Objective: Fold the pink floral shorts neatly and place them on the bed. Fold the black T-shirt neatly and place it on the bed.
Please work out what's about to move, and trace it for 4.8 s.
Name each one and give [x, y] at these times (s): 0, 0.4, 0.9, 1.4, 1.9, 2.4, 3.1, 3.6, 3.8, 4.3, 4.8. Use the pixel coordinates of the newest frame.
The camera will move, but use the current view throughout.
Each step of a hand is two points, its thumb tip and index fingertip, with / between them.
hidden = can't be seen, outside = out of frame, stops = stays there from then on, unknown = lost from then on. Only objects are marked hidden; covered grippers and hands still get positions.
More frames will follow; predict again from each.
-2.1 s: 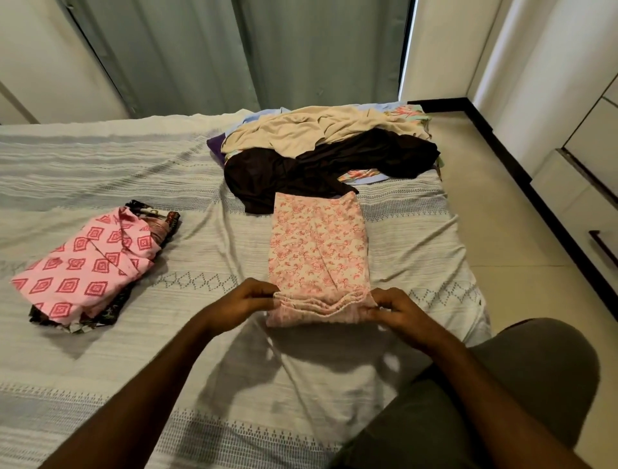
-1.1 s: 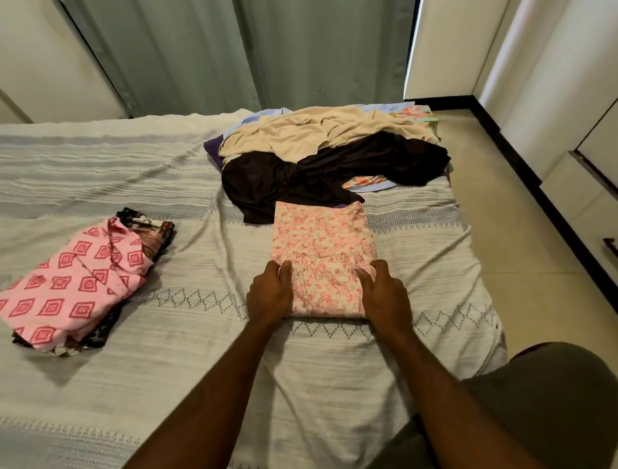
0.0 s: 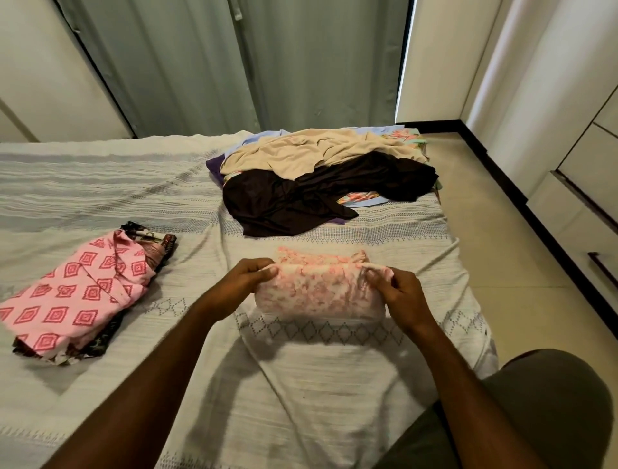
pink floral shorts: [322, 287] [328, 277] [329, 280] [327, 278] [251, 253] [75, 260] [81, 285] stops
black T-shirt: [314, 191] [314, 191] [314, 191] [314, 191] [314, 191] [314, 191] [314, 191] [314, 191] [307, 189] [313, 212] [337, 233]
left hand: [282, 268]/[273, 286] [280, 232]/[274, 249] [278, 256]/[273, 267] [297, 260]/[289, 275] [204, 258]/[209, 242] [9, 282]/[5, 279] [129, 245]/[108, 243] [269, 251]/[259, 250] [265, 248]/[255, 249] [281, 274]/[278, 251] [305, 278]/[311, 260]
right hand: [368, 271]/[365, 286] [367, 246]/[377, 257] [373, 261]/[382, 259] [351, 267]/[368, 275] [282, 253]/[285, 235] [110, 232]/[116, 223] [191, 243]/[196, 237] [299, 241]/[295, 233] [289, 252]/[289, 239] [322, 315]/[321, 316] [402, 318]/[397, 300]

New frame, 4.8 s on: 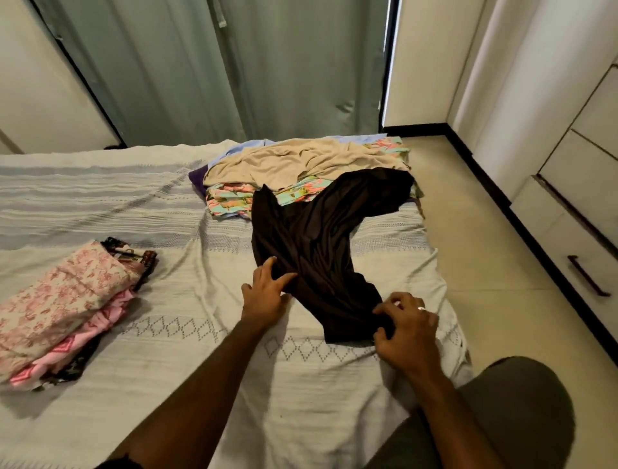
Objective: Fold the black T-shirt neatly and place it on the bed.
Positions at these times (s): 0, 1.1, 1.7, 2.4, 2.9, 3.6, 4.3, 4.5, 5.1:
black T-shirt: [319, 247] [329, 270] [327, 271] [327, 270] [337, 246] [372, 105] [362, 112] [363, 108] [349, 131]
left hand: [286, 293]/[293, 274] [293, 310]/[303, 319] [293, 311]/[290, 310] [323, 363]/[321, 339] [297, 277]/[296, 277] outside outside outside outside
right hand: [379, 335]/[375, 316] [347, 340]/[358, 330] [352, 366]/[346, 357] [348, 346]/[345, 338] [371, 292]/[377, 296] outside outside outside outside

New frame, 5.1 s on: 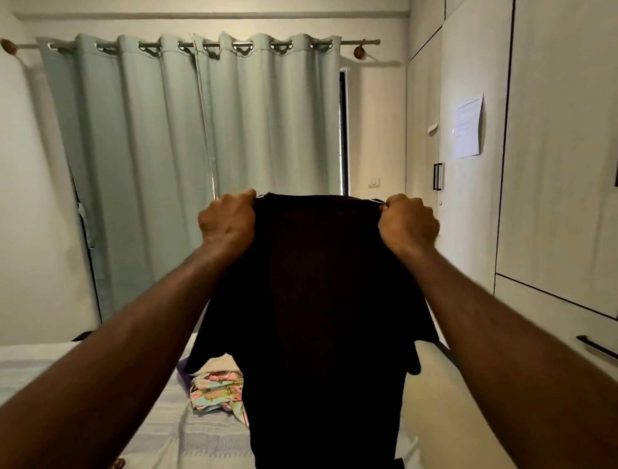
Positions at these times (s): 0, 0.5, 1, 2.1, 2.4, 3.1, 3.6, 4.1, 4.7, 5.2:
black T-shirt: [321, 334] [334, 315] [297, 327] outside outside outside outside outside outside outside
left hand: [240, 202]/[249, 204] [245, 207]/[224, 169] [200, 190]/[137, 100] [249, 400]/[237, 360] [261, 417]/[253, 398] [264, 417]/[254, 400] [217, 448]/[210, 448] [190, 430]/[192, 432] [171, 418]/[173, 432] [193, 432]/[171, 437]
right hand: [393, 207]/[392, 210] [379, 202]/[400, 162] [415, 192]/[445, 122] [327, 381]/[327, 354] [355, 398]/[361, 391] [372, 373]/[376, 364] [278, 377]/[274, 375] [264, 380]/[260, 378] [249, 371]/[252, 368] [355, 430]/[359, 421]

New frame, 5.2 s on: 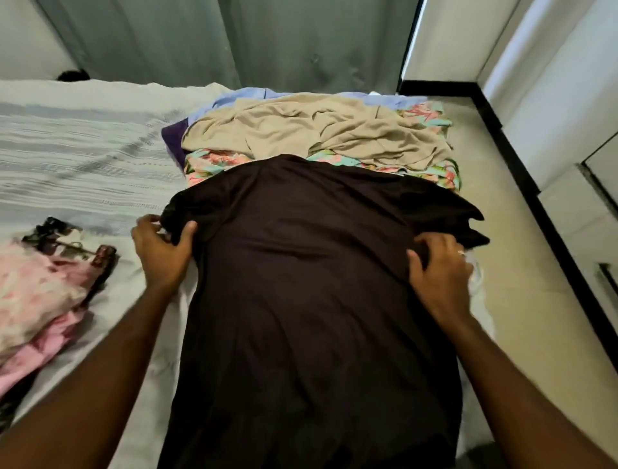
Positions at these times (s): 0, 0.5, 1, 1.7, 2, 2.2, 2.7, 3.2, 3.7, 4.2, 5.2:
black T-shirt: [314, 309] [329, 315] [327, 331] [315, 380] [316, 401] [317, 408] [279, 383] [279, 383] [296, 299] [322, 295] [381, 401]
left hand: [191, 226]/[164, 227] [215, 396]/[191, 401] [184, 440]/[171, 457] outside outside outside [177, 351]/[160, 364] [156, 336]/[166, 345] [158, 326]/[166, 340] [205, 350]/[195, 344] outside/[230, 456]
right hand: [412, 256]/[420, 246] [422, 367]/[454, 360] [426, 448]/[430, 440] outside outside outside [287, 328]/[287, 308] [176, 245]/[176, 212] [176, 253]/[183, 220] [196, 216]/[199, 201] [315, 351]/[300, 352]

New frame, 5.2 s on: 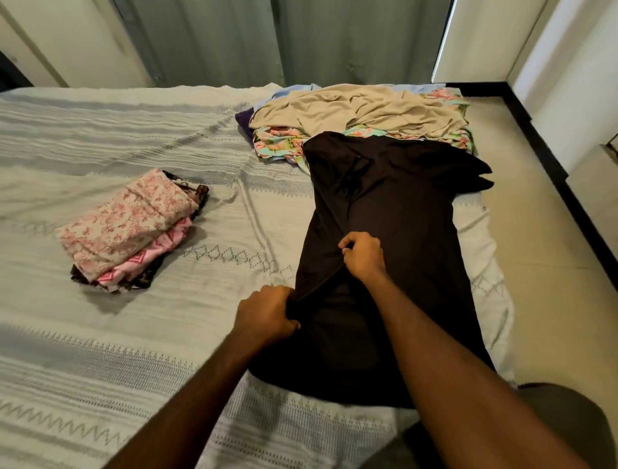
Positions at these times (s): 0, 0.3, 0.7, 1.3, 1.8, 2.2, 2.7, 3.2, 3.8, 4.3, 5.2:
black T-shirt: [396, 256] [398, 268] [386, 270] [391, 238] [385, 239] [356, 222] [373, 266] [354, 253] [352, 283] [352, 279] [357, 238]
left hand: [298, 323]/[292, 301] [325, 384]/[324, 343] [379, 311]/[367, 305] [475, 249]/[436, 247] [445, 254]/[438, 254] [392, 248]/[394, 247] [379, 251]/[372, 238] [383, 279]/[381, 275] [340, 357]/[333, 337] [274, 361]/[301, 355] [305, 268]/[301, 281]
right hand: [350, 251]/[339, 248] [352, 273]/[348, 250] [417, 249]/[418, 233] [463, 180]/[468, 185] [468, 169]/[468, 167] [372, 144]/[371, 140] [402, 298]/[416, 297] [401, 335]/[406, 314] [408, 351]/[403, 345] [419, 382]/[388, 352] [398, 287]/[402, 304]

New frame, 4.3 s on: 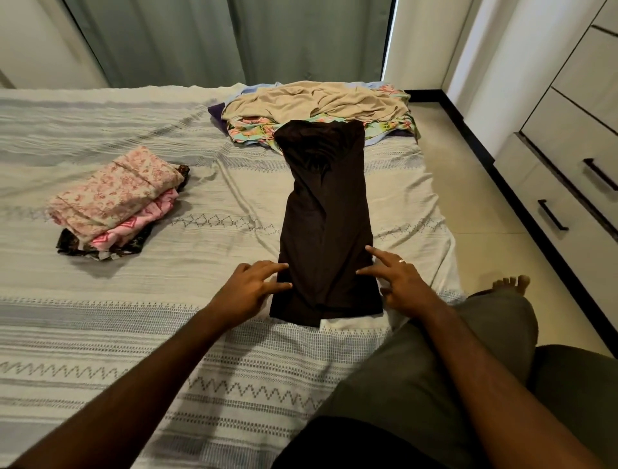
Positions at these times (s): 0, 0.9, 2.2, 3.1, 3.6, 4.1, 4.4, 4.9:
black T-shirt: [326, 220] [328, 189] [332, 203] [332, 205] [331, 215] [318, 148] [230, 164] [132, 296]
left hand: [266, 293]/[289, 284] [286, 219]/[283, 233] [283, 247]/[275, 256] [301, 155]/[299, 158] [303, 172]/[291, 166] [267, 134]/[270, 118] [171, 182]/[175, 172] [55, 349]/[58, 332]
right hand: [387, 296]/[360, 275] [364, 228]/[368, 243] [378, 259]/[373, 265] [372, 158]/[372, 162] [357, 169]/[370, 173] [345, 109]/[342, 105] [246, 193]/[248, 189] [129, 378]/[99, 376]

